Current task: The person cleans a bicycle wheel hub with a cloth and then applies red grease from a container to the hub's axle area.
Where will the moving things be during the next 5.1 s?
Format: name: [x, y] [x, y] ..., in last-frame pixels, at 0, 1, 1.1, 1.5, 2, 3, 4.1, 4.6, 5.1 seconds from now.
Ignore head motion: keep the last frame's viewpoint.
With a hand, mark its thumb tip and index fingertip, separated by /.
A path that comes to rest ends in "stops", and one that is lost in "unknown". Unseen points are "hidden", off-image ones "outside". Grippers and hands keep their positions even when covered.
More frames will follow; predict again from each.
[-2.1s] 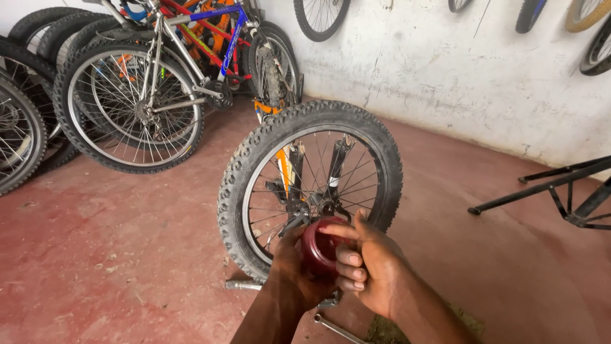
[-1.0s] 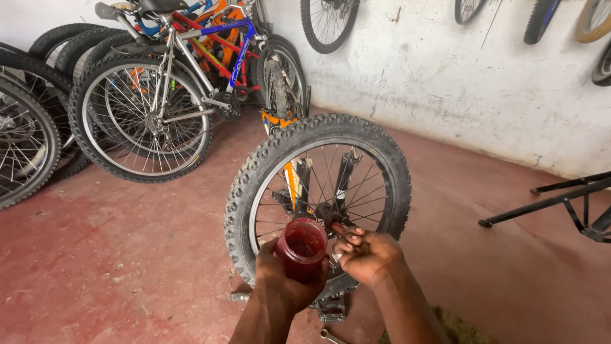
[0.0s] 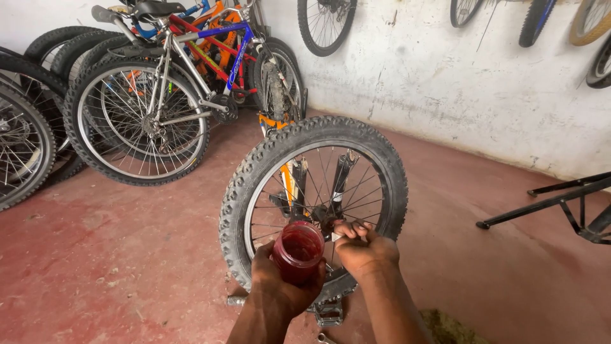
red grease jar: [299, 251] [290, 248] [290, 247] [283, 243] [283, 244] [290, 246] [317, 296] [324, 309] [328, 305]
left hand: [273, 245]/[295, 240] [263, 239]/[288, 237] [262, 240]/[288, 237] [259, 239]/[283, 232] [261, 239]/[286, 233] [266, 239]/[290, 235] [293, 276]/[320, 289] [307, 283]/[322, 302] [316, 278]/[327, 296]
right hand: [362, 230]/[369, 222] [342, 253]/[339, 227] [335, 255]/[334, 229] [325, 260]/[334, 220] [327, 244]/[347, 224] [343, 233]/[359, 218] [352, 280]/[349, 269] [365, 334]/[334, 313] outside/[345, 320]

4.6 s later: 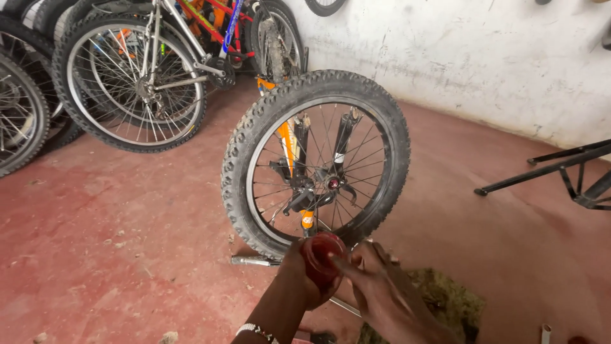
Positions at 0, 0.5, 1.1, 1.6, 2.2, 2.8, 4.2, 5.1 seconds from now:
red grease jar: [323, 261] [326, 257] [343, 261] [347, 264] [349, 266] [381, 284] [376, 273] [379, 272]
small ball bearing ring: hidden hidden hidden hidden hidden hidden [404, 289] [413, 274]
left hand: [306, 237]/[321, 256] [314, 231]/[326, 249] [334, 230]/[340, 242] [338, 236]/[339, 247] [332, 245]/[346, 254] [370, 265]/[382, 271] [366, 258]/[375, 263] [365, 250]/[380, 262]
right hand: [362, 281]/[333, 262] [357, 291]/[343, 267] [369, 304]/[355, 284] [355, 317]/[341, 293] [402, 278]/[387, 261] [419, 292]/[412, 284] [410, 294]/[407, 289] [420, 282]/[410, 274]

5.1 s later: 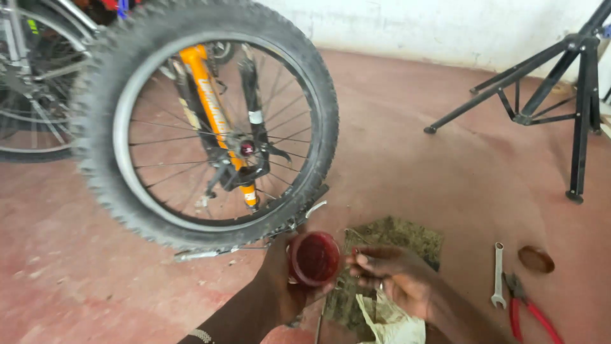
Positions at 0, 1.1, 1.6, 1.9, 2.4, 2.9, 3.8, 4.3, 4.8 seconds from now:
red grease jar: [314, 259] [176, 253] [184, 237] [180, 239] [180, 234] [168, 228] [174, 236] [165, 229] [132, 216]
small ball bearing ring: [356, 253] [231, 238] [234, 220] [240, 218] [233, 220] [234, 199] [237, 216] [219, 153] [209, 148]
left hand: [294, 236]/[316, 246] [129, 234]/[177, 227] [137, 222]/[184, 215] [133, 221]/[179, 214] [134, 220]/[181, 212] [147, 225]/[162, 209] [123, 224]/[173, 220] [197, 245]/[145, 212] [81, 206]/[130, 201]
right hand: [363, 262]/[354, 254] [245, 247]/[239, 240] [251, 218]/[245, 224] [252, 226]/[248, 223] [244, 232]/[239, 225] [251, 198]/[245, 205] [238, 227]/[243, 217] [227, 194]/[234, 160] [225, 185]/[222, 154]

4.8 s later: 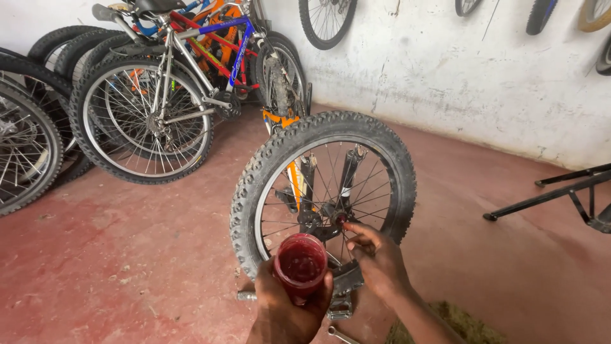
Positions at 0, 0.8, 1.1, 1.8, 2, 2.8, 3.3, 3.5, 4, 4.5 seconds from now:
red grease jar: [301, 266] [303, 265] [303, 263] [288, 255] [283, 252] [286, 251] [286, 249] [287, 253] stops
left hand: [276, 255]/[296, 254] [281, 253]/[301, 255] [280, 257]/[297, 255] [265, 250]/[287, 249] [258, 247]/[280, 244] [263, 246]/[284, 242] [263, 244]/[284, 241] [275, 250]/[282, 246] [264, 246]/[286, 243] [264, 247]/[284, 243]
right hand: [350, 249]/[346, 224] [343, 251]/[339, 220] [343, 248]/[338, 228] [343, 249]/[341, 220] [341, 245]/[341, 226] [345, 230]/[345, 225] [346, 230]/[341, 217] [344, 235]/[339, 219] [331, 235]/[326, 226] [345, 234]/[339, 222]

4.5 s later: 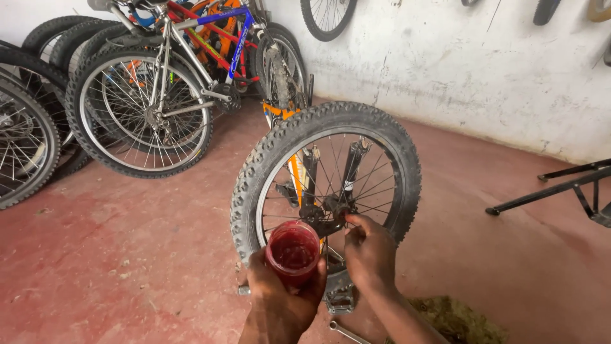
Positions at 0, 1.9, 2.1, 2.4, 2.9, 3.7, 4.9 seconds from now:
red grease jar: [293, 252] [325, 267] [333, 270] [325, 278] [333, 284] [410, 321] [398, 330]
left hand: [269, 244]/[290, 241] [310, 265]/[311, 249] [304, 252]/[327, 254] [312, 249]/[312, 265] [324, 256]/[315, 275] [391, 304]/[408, 307] [385, 314]/[395, 313]
right hand: [352, 232]/[346, 219] [363, 261]/[350, 245] [380, 294]/[354, 275] [377, 296]/[357, 283] [377, 335]/[364, 294] outside/[428, 339] [429, 337]/[429, 332]

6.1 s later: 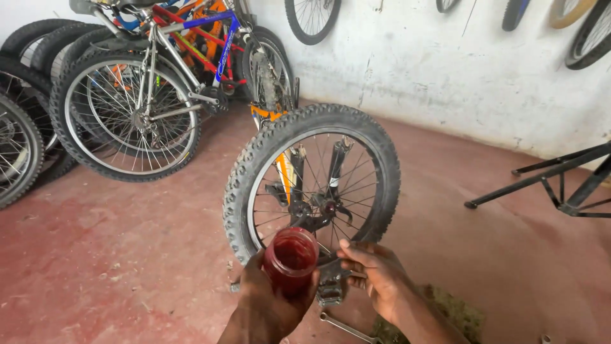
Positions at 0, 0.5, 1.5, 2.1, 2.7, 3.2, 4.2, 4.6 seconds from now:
red grease jar: [291, 260] [283, 241] [286, 235] [283, 240] [273, 240] [275, 230] [286, 237] [286, 236]
small ball bearing ring: [341, 251] [329, 212] [323, 207] [321, 211] [323, 211] [323, 203] hidden hidden
left hand: [271, 249]/[289, 244] [257, 235]/[281, 231] [259, 231]/[284, 227] [262, 233]/[279, 228] [257, 232]/[273, 228] [256, 227]/[275, 225] [256, 232]/[283, 230] [265, 231]/[284, 230]
right hand: [346, 245]/[344, 248] [330, 244]/[332, 217] [316, 239]/[323, 210] [313, 235]/[321, 210] [310, 230]/[310, 227] [324, 214]/[336, 215] [326, 211]/[345, 210] [329, 219]/[342, 209]

